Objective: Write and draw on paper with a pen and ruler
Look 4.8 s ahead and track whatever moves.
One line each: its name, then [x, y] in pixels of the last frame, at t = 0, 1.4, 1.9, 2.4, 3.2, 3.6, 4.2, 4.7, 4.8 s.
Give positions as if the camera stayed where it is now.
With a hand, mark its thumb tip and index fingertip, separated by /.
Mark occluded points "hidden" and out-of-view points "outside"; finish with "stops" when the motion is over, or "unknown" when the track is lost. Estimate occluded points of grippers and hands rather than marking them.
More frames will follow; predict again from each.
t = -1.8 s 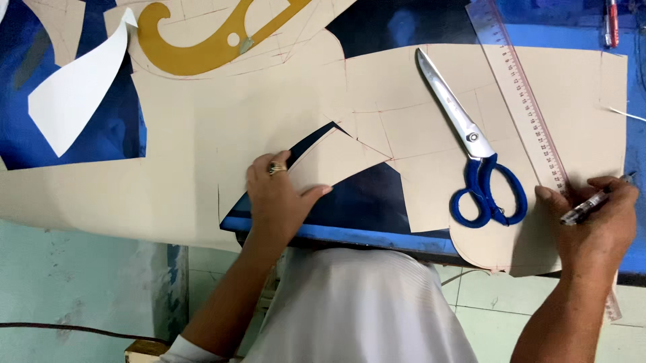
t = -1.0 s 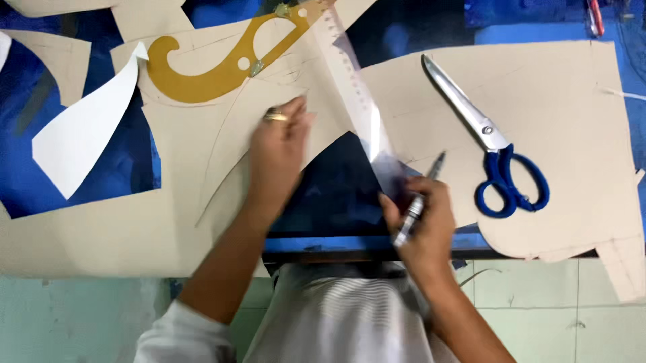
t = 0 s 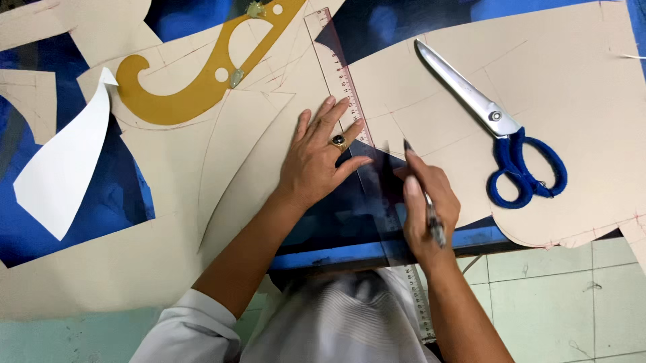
clear straight ruler: [371, 171] [368, 170] [367, 170] [364, 187] [369, 186] [370, 185] [368, 190] [373, 199] [376, 208]
black and silver pen: [426, 197] [399, 149] [403, 135] [448, 267] [410, 182] [408, 129] [443, 170] [436, 307] [440, 307]
left hand: [373, 161]/[365, 123] [364, 159]/[363, 123] [364, 158]/[363, 122] [369, 167]/[358, 135] [372, 167]/[364, 130] [366, 165]/[362, 130] [371, 163]/[365, 131] [370, 166]/[360, 132] [371, 163]/[355, 118]
right hand: [413, 184]/[406, 159] [382, 130]/[375, 122] [389, 117]/[379, 114] [440, 222]/[435, 213] [381, 160]/[385, 152] [377, 114]/[380, 112] [399, 164]/[397, 170] [426, 283]/[423, 266] [429, 284]/[433, 273]

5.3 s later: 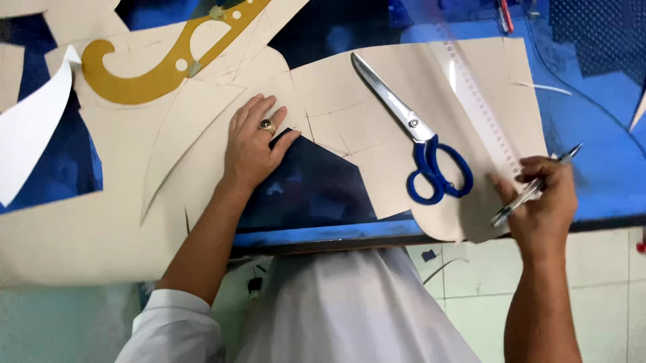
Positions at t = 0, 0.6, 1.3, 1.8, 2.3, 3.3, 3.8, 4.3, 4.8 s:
clear straight ruler: [481, 116] [488, 74] stops
black and silver pen: [535, 187] [482, 136] [515, 119] [591, 97] [581, 110] [472, 204] [463, 197] [358, 215] [355, 214]
blue-handled scissors: [418, 130] [418, 130] [500, 107] [583, 71] [575, 91] [551, 148] hidden hidden hidden
curved triangular beige paper piece: [185, 123] [185, 123] [185, 123] [185, 123] [184, 131] [189, 114] [262, 156] [289, 184] [286, 179]
left hand: [297, 131]/[283, 111] [294, 130]/[277, 107] [296, 125]/[268, 99] [366, 153]/[348, 118] [234, 163]/[199, 143] [199, 132]/[156, 102] [235, 167]/[225, 145] [270, 194]/[261, 177] [261, 186]/[255, 170]
right hand: [491, 182]/[523, 172] [452, 128]/[478, 109] [498, 116]/[513, 106] [577, 86]/[592, 78] [558, 88]/[566, 74] [437, 197]/[474, 211] [426, 196]/[453, 183] [338, 209]/[349, 205] [337, 206]/[346, 205]

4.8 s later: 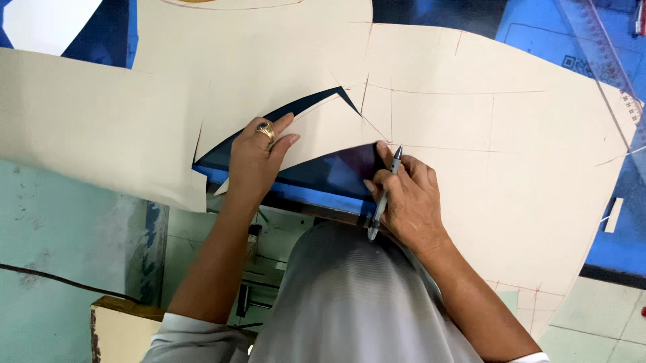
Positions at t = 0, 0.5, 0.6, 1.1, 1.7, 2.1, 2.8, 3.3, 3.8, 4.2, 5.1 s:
black and silver pen: [385, 194] [384, 192] [383, 192] [384, 191] [383, 190] [383, 190] [382, 190] [421, 157] [405, 143] [396, 142] [394, 145]
curved triangular beige paper piece: [323, 133] [322, 133] [321, 135] [322, 133] [321, 132] [322, 133] [302, 136] [294, 137] stops
left hand: [293, 134]/[291, 114] [293, 131]/[292, 113] [293, 131]/[292, 114] [295, 132]/[293, 114] [295, 132]/[291, 114] [297, 129]/[293, 113] [355, 151]/[353, 136] [361, 165]/[367, 141] [370, 166]/[366, 148] stops
right hand: [368, 179]/[379, 180] [366, 178]/[379, 178] [365, 178]/[378, 178] [365, 178]/[378, 178] [365, 176]/[378, 178] [365, 175]/[378, 177] [364, 177]/[376, 177] [395, 127]/[388, 109] [373, 123]/[376, 116] [367, 120]/[367, 116] [365, 121]/[366, 117]

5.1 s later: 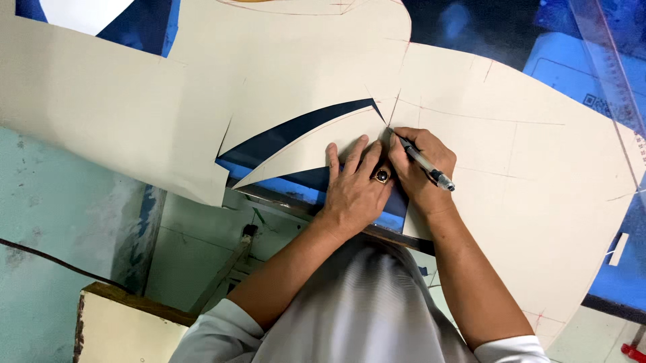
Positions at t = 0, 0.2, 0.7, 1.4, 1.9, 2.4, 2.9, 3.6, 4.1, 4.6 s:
black and silver pen: [422, 161] [421, 160] [449, 225] [416, 214] [417, 214] [416, 213] [474, 137] hidden hidden outside
yellow French curve ruler: outside outside outside outside outside outside outside hidden hidden [553, 219]
left hand: [393, 178]/[390, 163] [393, 178]/[389, 165] [389, 177]/[396, 156] [381, 182]/[402, 155] [382, 184]/[404, 157] [389, 173]/[401, 165] [390, 166]/[397, 167] [395, 168]/[390, 173] [387, 165]/[401, 154] [381, 155]/[406, 155]
right hand: [396, 136]/[397, 132] [396, 135]/[397, 132] [444, 181]/[444, 177] [404, 197]/[408, 189] [405, 195]/[409, 186] [409, 200]/[412, 185] [480, 104]/[490, 87] unknown

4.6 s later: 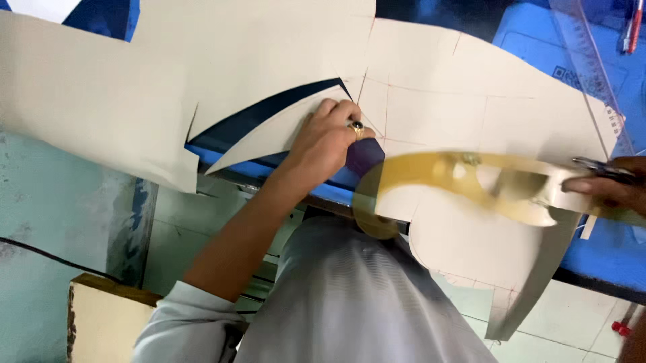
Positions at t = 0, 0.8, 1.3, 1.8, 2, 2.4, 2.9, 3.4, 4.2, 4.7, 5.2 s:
clear straight ruler: [598, 86] [598, 86] [597, 77] [614, 67] [609, 78] [600, 53] hidden hidden hidden hidden hidden
black and silver pen: [608, 170] [527, 170] [640, 143] outside outside outside [616, 119] [431, 160] [393, 181] [378, 173] [379, 172]
yellow French curve ruler: [515, 192] [474, 181] [474, 179] [474, 179] [474, 179] [474, 179] [474, 179] [456, 173] [482, 188] [488, 189] [487, 189]
curved triangular beige paper piece: [288, 126] [288, 126] [286, 131] [292, 129] [295, 122] [294, 124] [290, 128] [308, 120] [327, 122] stops
left hand: [347, 134]/[373, 134] [368, 153]/[368, 135] [363, 154]/[367, 136] [365, 154]/[368, 136] [364, 150]/[382, 124] [357, 142]/[390, 128] [363, 146]/[386, 127] [328, 133]/[298, 95] [342, 129]/[318, 94] [341, 125]/[321, 99] [339, 125]/[319, 101]
right hand: [561, 181]/[593, 199] [517, 171]/[537, 167] [621, 143]/[642, 134] outside outside outside [625, 77]/outside [418, 187]/[441, 143] [398, 190]/[398, 158] [380, 181]/[382, 140] [378, 179]/[381, 137]

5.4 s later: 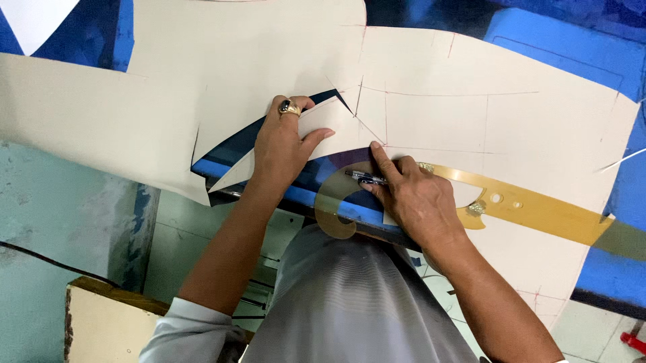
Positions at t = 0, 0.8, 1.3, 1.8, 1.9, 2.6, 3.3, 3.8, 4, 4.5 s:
black and silver pen: [369, 178] [369, 178] [384, 196] [419, 217] [422, 212] [447, 203] [448, 201] [454, 201] stops
yellow French curve ruler: [477, 197] [477, 197] [475, 199] [472, 191] [475, 186] [473, 176] stops
curved triangular beige paper piece: [321, 125] [293, 137] [292, 140] stops
left hand: [330, 131]/[309, 107] [344, 138]/[331, 118] [364, 157]/[371, 144] [372, 187]/[372, 144] [371, 186]/[372, 143] [367, 166]/[371, 143] [365, 167]/[369, 143] [364, 166]/[369, 141] [363, 166]/[369, 141] [363, 165]/[372, 146]
right hand: [368, 186]/[372, 144] [369, 184]/[373, 144] [385, 203]/[391, 164] [410, 216]/[439, 184] [410, 211]/[441, 180] [429, 203]/[474, 170] [435, 199]/[474, 170] [441, 198]/[478, 174] stops

